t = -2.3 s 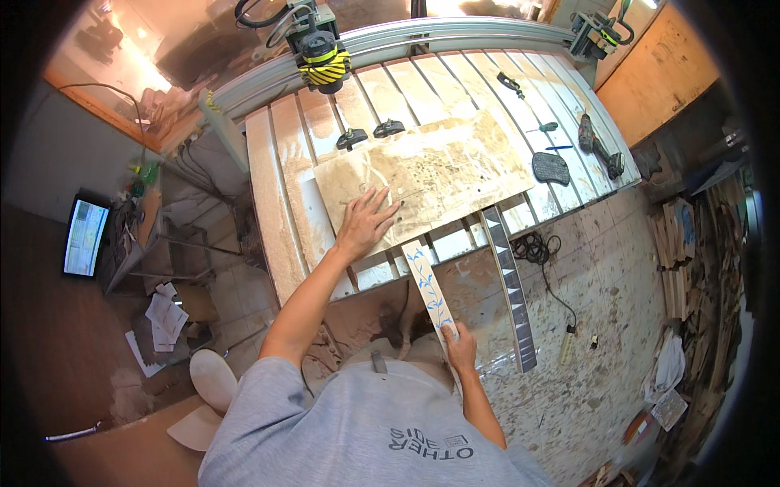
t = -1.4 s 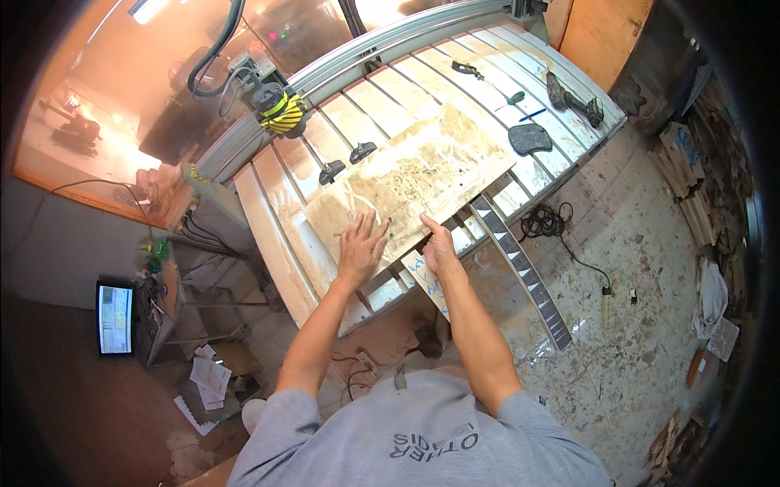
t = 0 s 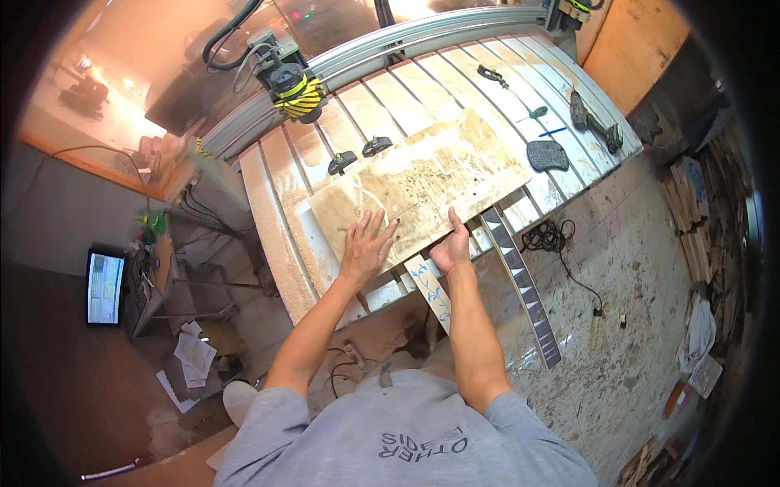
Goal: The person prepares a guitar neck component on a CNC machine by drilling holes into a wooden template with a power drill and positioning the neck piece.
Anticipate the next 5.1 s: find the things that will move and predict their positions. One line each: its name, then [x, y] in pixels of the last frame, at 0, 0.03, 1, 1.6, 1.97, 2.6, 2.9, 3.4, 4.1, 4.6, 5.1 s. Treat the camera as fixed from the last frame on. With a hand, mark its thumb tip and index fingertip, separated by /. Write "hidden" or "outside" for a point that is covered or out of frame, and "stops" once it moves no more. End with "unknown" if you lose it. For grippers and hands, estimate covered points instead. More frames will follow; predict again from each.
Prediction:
pale fretboard with blue inlay: [444, 312] [444, 312] [444, 312] [441, 321] [441, 320] [443, 317] [441, 314] [455, 327] stops
left hand: [390, 241]/[395, 221] [390, 241]/[395, 221] [389, 242]/[394, 222] [398, 251]/[397, 222] [388, 274]/[399, 224] [385, 254]/[397, 229] [389, 229]/[395, 217] [387, 225]/[392, 219] [388, 217]/[387, 214] [380, 220]/[382, 213] [378, 225]/[381, 219]
right hand: [452, 208]/[433, 201] [452, 207]/[432, 200] [447, 211]/[427, 215] [418, 288]/[430, 255] [420, 287]/[431, 254] [417, 284]/[431, 256] [417, 285]/[431, 258] [455, 268]/[465, 255] [576, 200]/[576, 196] [626, 205]/[627, 199] [604, 136]/[601, 116]

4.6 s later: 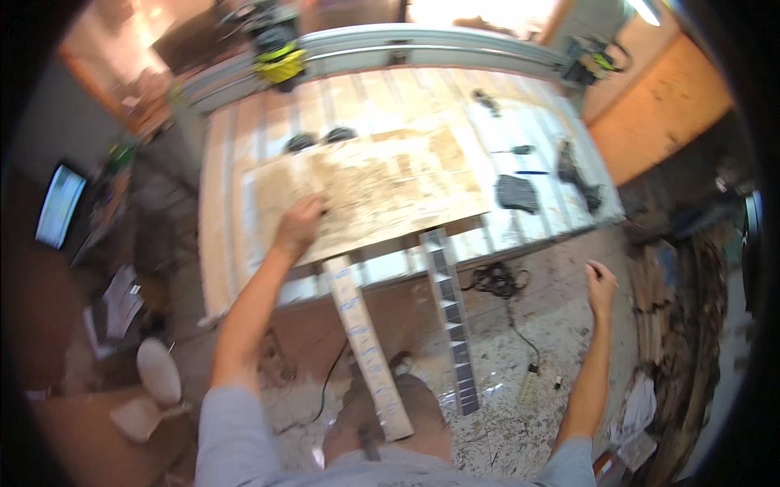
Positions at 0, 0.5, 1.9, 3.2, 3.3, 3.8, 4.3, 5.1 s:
black cordless power drill: [575, 177] [575, 177] [493, 241] [383, 231] [377, 229] [365, 217] [352, 196] [371, 207]
left hand: [318, 212]/[322, 206] [313, 216]/[318, 211] [325, 217]/[327, 211] [333, 231]/[340, 234] [334, 232]/[342, 233] [333, 240]/[340, 230] [329, 239]/[339, 229] [340, 237]/[338, 216]
right hand: [588, 264]/[590, 259] [583, 195]/[586, 174] [472, 264]/[475, 231] [370, 249]/[376, 233] [366, 244]/[370, 228] [349, 239]/[362, 222] [325, 225]/[349, 217] [362, 230]/[364, 209]

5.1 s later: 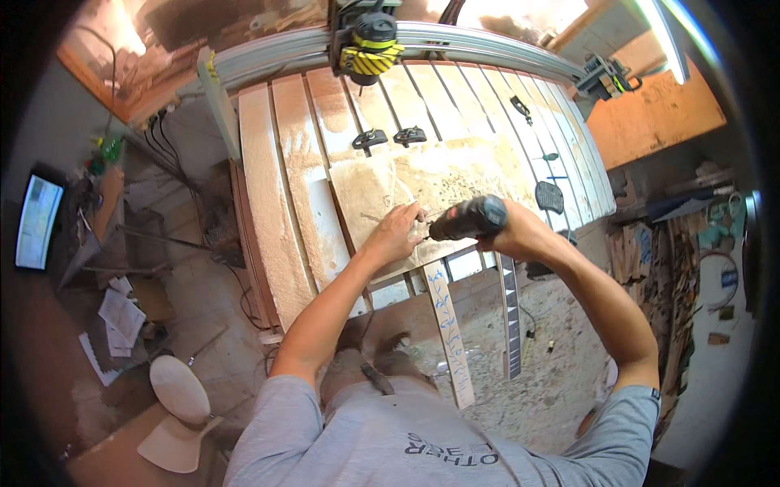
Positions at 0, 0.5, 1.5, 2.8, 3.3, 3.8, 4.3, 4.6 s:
black cordless power drill: [487, 224] [489, 248] [487, 257] [481, 246] [484, 252] stops
left hand: [421, 238]/[421, 219] [417, 244]/[426, 219] [413, 244]/[426, 216] [422, 259]/[431, 218] stops
right hand: [483, 245]/[478, 224] [493, 265]/[491, 251] [489, 268]/[479, 243] [481, 262]/[464, 225] [479, 270]/[470, 237] [477, 270]/[472, 236] [475, 269]/[475, 234] [473, 269]/[474, 241]

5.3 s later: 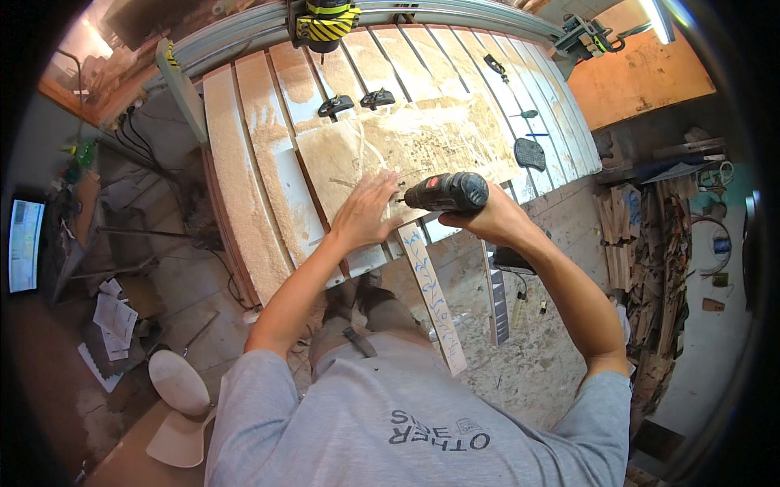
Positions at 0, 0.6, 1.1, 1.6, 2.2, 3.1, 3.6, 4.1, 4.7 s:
left hand: [395, 225]/[399, 181] [375, 221]/[383, 191] [381, 243]/[382, 247] [384, 218]/[385, 219] [380, 216]/[387, 224] [402, 263]/[395, 260] [372, 234]/[376, 243] [374, 225]/[381, 233] [421, 266]/[417, 273]

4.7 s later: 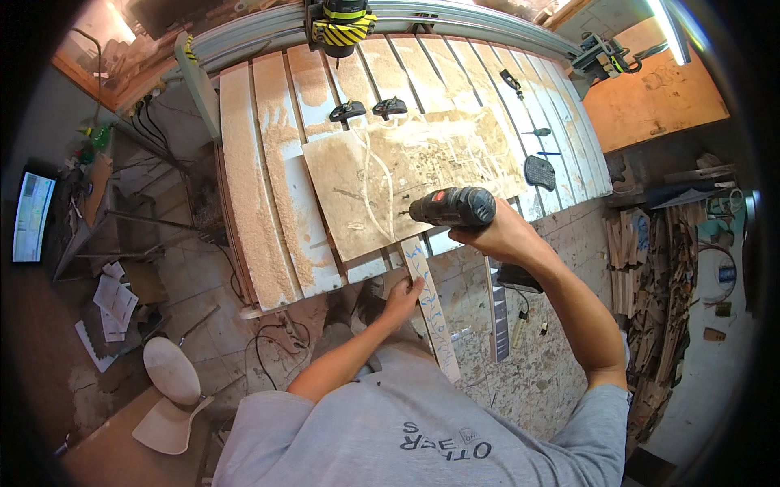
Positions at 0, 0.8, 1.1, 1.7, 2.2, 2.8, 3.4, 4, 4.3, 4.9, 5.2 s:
black cordless power drill: [469, 215] [465, 211] [467, 208] [464, 205] [465, 207] [474, 206] [465, 201] [459, 193] [458, 192] [457, 192] [492, 192]
left hand: [421, 278]/[417, 284] [421, 273]/[407, 280] [421, 283]/[403, 265] [406, 236]/[394, 207] [397, 215]/[397, 209] [400, 216]/[401, 209] [398, 214]/[398, 208] [395, 213]/[397, 208] [396, 214]/[397, 209] [398, 214]/[394, 210] [394, 227]/[399, 207]
right hand: [455, 237]/[452, 210] [453, 233]/[447, 206] [454, 233]/[450, 207] [452, 227]/[452, 208] [447, 231]/[446, 209] [450, 227]/[454, 210] [454, 229]/[457, 213] [455, 222]/[454, 206] [455, 219]/[455, 205] [453, 219]/[455, 206] [476, 217]/[475, 195]

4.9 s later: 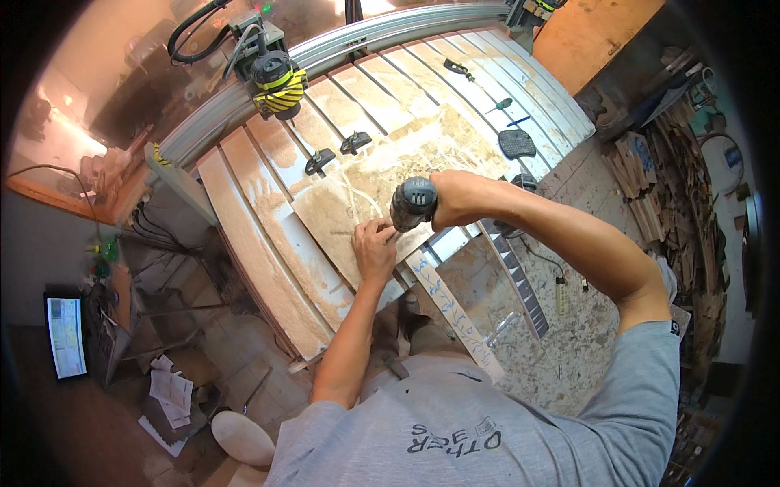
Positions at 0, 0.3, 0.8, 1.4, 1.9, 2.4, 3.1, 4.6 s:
black cordless power drill: [433, 201] [462, 190] [529, 138] [550, 148] stops
left hand: [398, 236]/[393, 233] [398, 248]/[396, 230] [395, 253]/[392, 232] [385, 260]/[387, 238] [385, 270]/[391, 236] [376, 268]/[392, 239] [380, 255]/[389, 239] [379, 230]/[380, 220]
right hand: [442, 225]/[441, 212] [460, 216]/[453, 195] [532, 152]/[546, 124] [542, 147]/[558, 136] [443, 301]/[456, 264] [430, 307]/[438, 270] [426, 307]/[437, 270] [547, 160]/[557, 140]

